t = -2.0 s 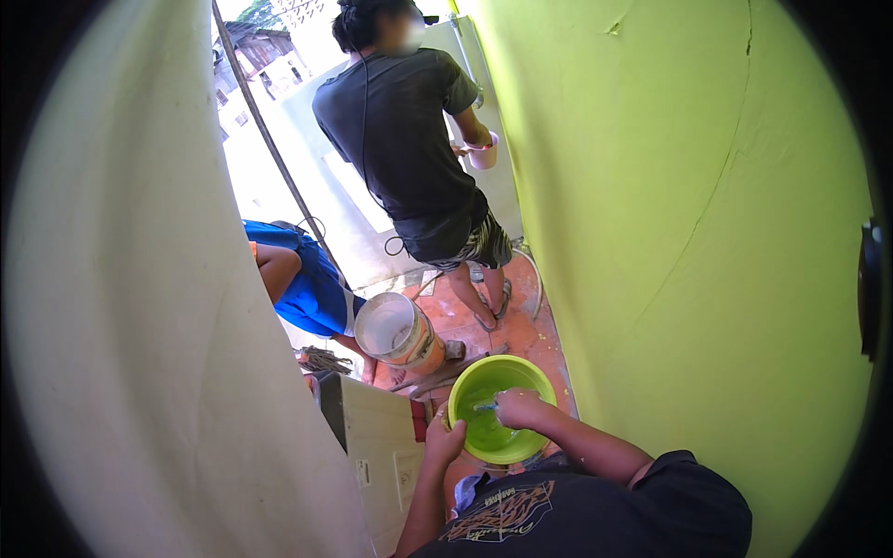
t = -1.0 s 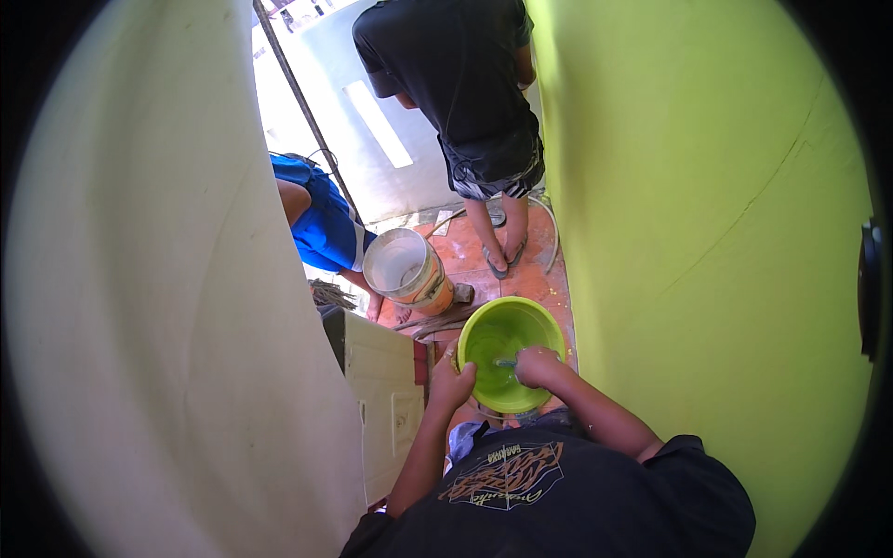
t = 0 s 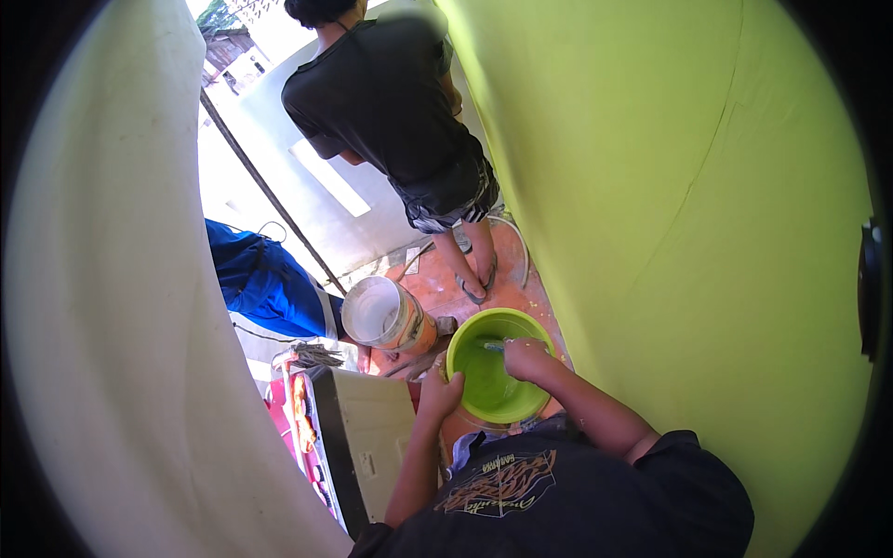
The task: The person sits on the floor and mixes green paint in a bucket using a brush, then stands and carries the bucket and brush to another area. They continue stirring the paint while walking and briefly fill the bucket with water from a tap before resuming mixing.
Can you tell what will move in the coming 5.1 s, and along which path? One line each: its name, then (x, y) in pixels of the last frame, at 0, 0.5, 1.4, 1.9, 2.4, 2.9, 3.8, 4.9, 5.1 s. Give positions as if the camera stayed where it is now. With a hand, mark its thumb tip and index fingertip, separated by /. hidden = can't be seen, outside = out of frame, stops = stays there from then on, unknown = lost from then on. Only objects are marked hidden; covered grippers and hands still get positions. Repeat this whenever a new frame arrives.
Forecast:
bucket coated with green paint: (501, 365) (492, 348) (493, 334) (501, 350) (492, 339) (487, 298) (495, 288) (491, 177) (484, 163)
blue-handled paintbrush: (495, 346) (503, 333) (478, 330) (487, 334) (486, 319) (487, 323) (503, 315) (514, 192) (504, 176)
left hand: (458, 373)/(450, 350) (450, 359)/(443, 339) (445, 342)/(441, 319) (453, 353)/(448, 331) (449, 342)/(439, 322) (444, 306)/(433, 290) (454, 298)/(452, 287) (464, 191)/(462, 186) (458, 160)/(445, 163)
right hand: (512, 361)/(511, 359) (522, 348)/(522, 345) (491, 339)/(491, 334) (497, 340)/(497, 329) (500, 329)/(503, 325) (505, 318)/(509, 320) (511, 323)/(516, 311) (510, 193)/(530, 190) (500, 175)/(516, 176)

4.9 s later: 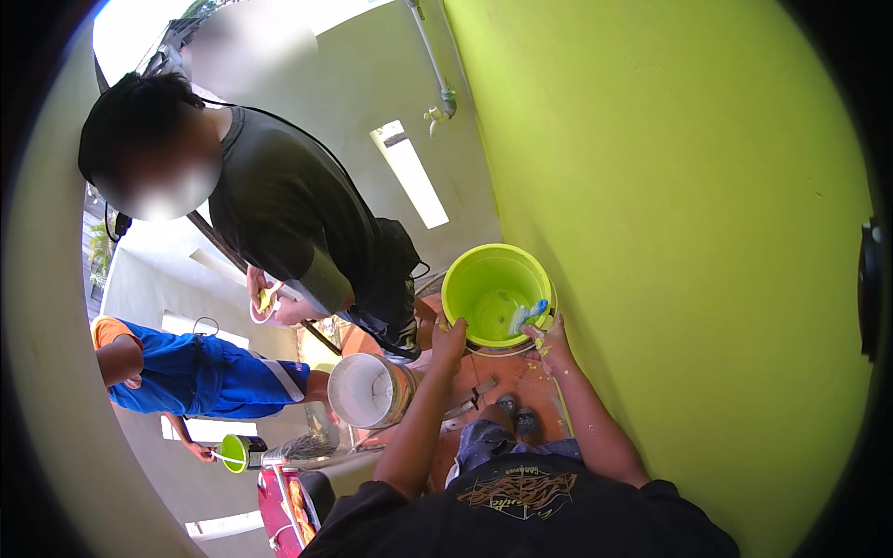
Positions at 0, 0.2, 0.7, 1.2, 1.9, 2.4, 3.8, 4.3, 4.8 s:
bucket coated with green paint: (497, 296) (485, 260) (459, 186) (458, 174) (464, 169) (458, 178) (475, 195) (485, 293) (495, 458)
blue-handled paintbrush: (526, 317) (510, 280) (480, 203) (475, 188) (482, 182) (479, 194) (499, 211) (519, 306) (515, 456)
left hand: (464, 320)/(459, 306) (451, 264)/(433, 259) (434, 118)/(424, 121) (453, 109)/(448, 119) (460, 103)/(454, 114) (439, 120)/(435, 128) (448, 172)/(440, 167) (422, 288)/(424, 252) (452, 459)/(448, 430)
right hand: (522, 325)/(545, 307) (506, 283)/(524, 275) (470, 204)/(500, 202) (464, 191)/(494, 188) (472, 186)/(503, 185) (470, 197)/(500, 192) (495, 229)/(531, 227) (533, 336)/(576, 295) (530, 460)/(529, 452)

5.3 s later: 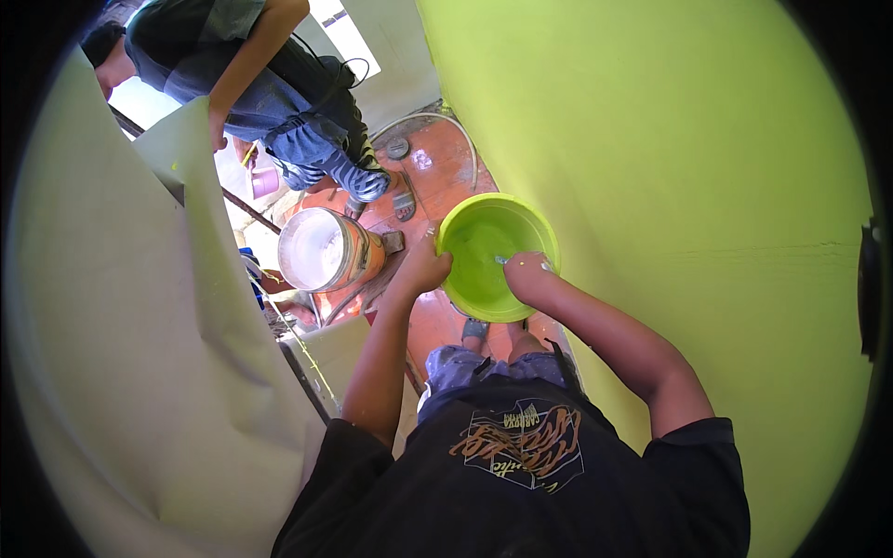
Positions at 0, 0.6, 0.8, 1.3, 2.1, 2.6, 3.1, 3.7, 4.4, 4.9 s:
bucket coated with green paint: (497, 258) (562, 324) (579, 347) (593, 434) (586, 508) (591, 518) (589, 528) (586, 541) outside outside
blue-handled paintbrush: (501, 261) (561, 306) (585, 345) (595, 414) (596, 487) (584, 503) (578, 523) (579, 535) (594, 552) outside
left hand: (443, 253)/(441, 224) (526, 301)/(534, 269) (553, 317)/(566, 291) (588, 405)/(610, 384) (605, 490)/(622, 484) (618, 503)/(628, 505) (617, 516)/(623, 519) (611, 534)/(616, 535) (623, 556)/outside outside
right hand: (519, 278)/(518, 270) (564, 336)/(565, 326) (587, 373)/(587, 366) (586, 439)/(589, 430) (580, 498)/(582, 494) (571, 507)/(573, 502) (567, 523)/(568, 522) (569, 532)/(569, 531) (588, 552)/(586, 550) outside

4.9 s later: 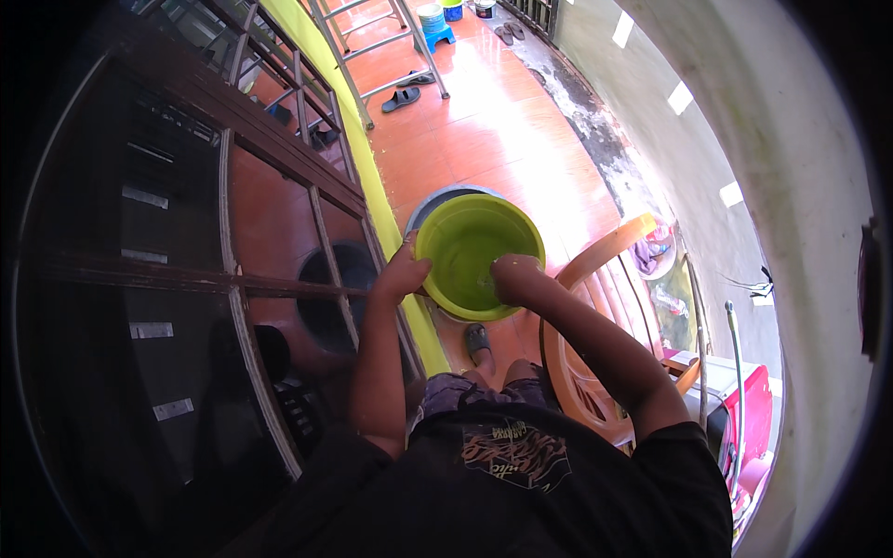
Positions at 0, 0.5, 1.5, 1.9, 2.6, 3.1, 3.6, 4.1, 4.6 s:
bucket coated with green paint: (479, 258) (492, 232) (481, 183) (468, 149) (490, 59) (483, 43) (448, 37) (425, 22) (427, 20)
blue-handled paintbrush: (493, 273) (495, 204) (483, 180) (476, 155) (511, 71) (498, 47) (464, 38) (439, 16) (441, 23)
left hand: (429, 263)/(429, 233) (445, 226)/(444, 196) (437, 175)/(442, 154) (426, 144)/(427, 128) (456, 57)/(447, 52) (455, 44)/(445, 47) (422, 41)/(418, 38) (401, 25)/(398, 24) (408, 21)/(405, 21)
right hand: (504, 288)/(504, 283) (508, 216)/(507, 213) (495, 185)/(495, 182) (483, 162)/(483, 156) (529, 69)/(522, 70) (517, 51)/(516, 47) (474, 36)/(476, 38) (447, 13)/(451, 15) (449, 19)/(452, 22)

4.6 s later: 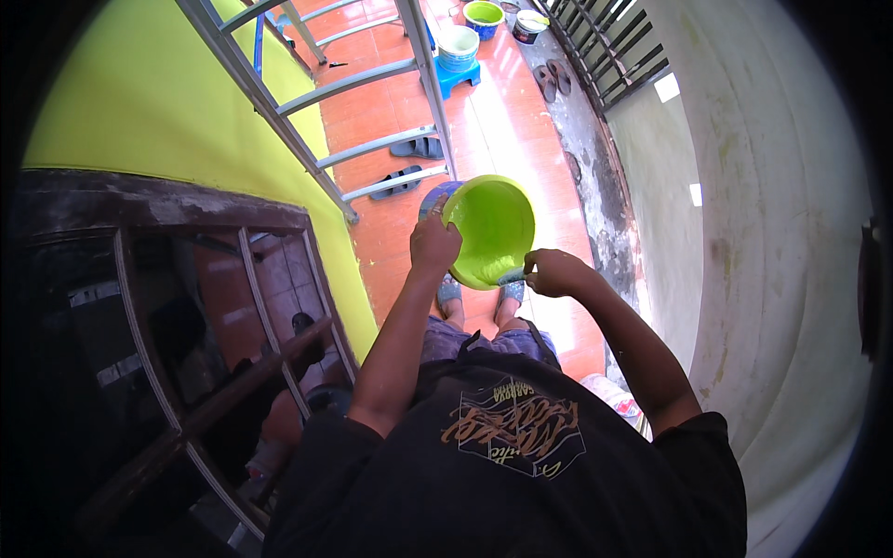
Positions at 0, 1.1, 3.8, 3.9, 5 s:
bucket coated with green paint: (486, 232) (487, 241) (450, 225) (449, 220) (460, 228)
blue-handled paintbrush: (511, 275) (526, 263) (505, 263) (505, 260) (498, 245)
left hand: (449, 227)/(440, 201) (451, 233)/(443, 213) (408, 228)/(405, 211) (407, 227)/(405, 210) (421, 227)/(412, 209)
right hand: (529, 282)/(530, 275) (546, 270)/(547, 277) (526, 264)/(533, 277) (527, 264)/(533, 276) (527, 252)/(522, 247)

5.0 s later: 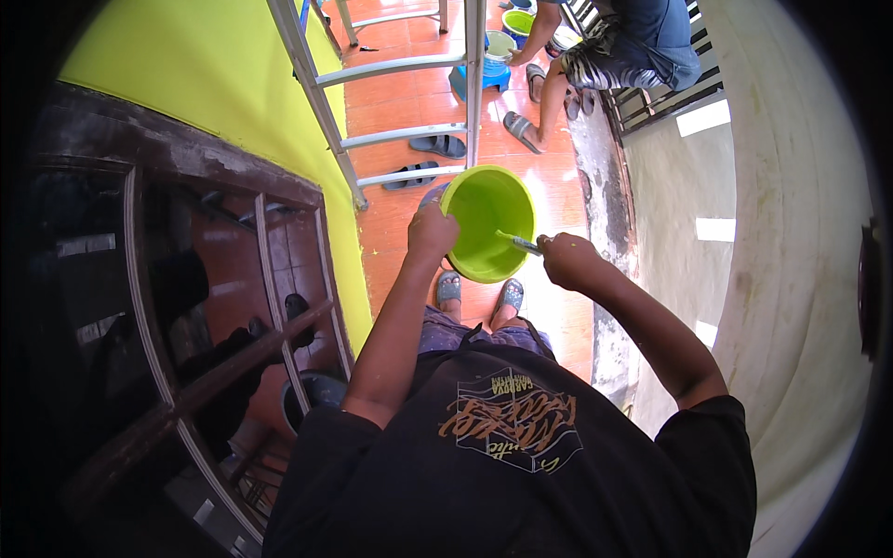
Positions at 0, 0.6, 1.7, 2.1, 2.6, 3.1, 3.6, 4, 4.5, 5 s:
bucket coated with green paint: (486, 223) (488, 227) (498, 242) (500, 240) (498, 242) (500, 234) (498, 225) (492, 240) (495, 241) (490, 228)
blue-handled paintbrush: (523, 244) (516, 256) (491, 241) (489, 266) (499, 212) (476, 239) (493, 243) (472, 218) (479, 264) (500, 229)
left hand: (447, 217)/(439, 198) (450, 220)/(442, 198) (452, 229)/(454, 211) (458, 225)/(455, 204) (458, 228)/(457, 212) (457, 221)/(457, 210) (452, 215)/(451, 208) stops
right hand: (551, 255)/(546, 249) (539, 269)/(535, 263) (505, 245)/(496, 242) (511, 282)/(511, 281) (512, 229)/(507, 217) (487, 250)/(486, 245) (510, 253)/(507, 250) (485, 231)/(483, 229) (504, 267)/(501, 265) (522, 239)/(517, 236)

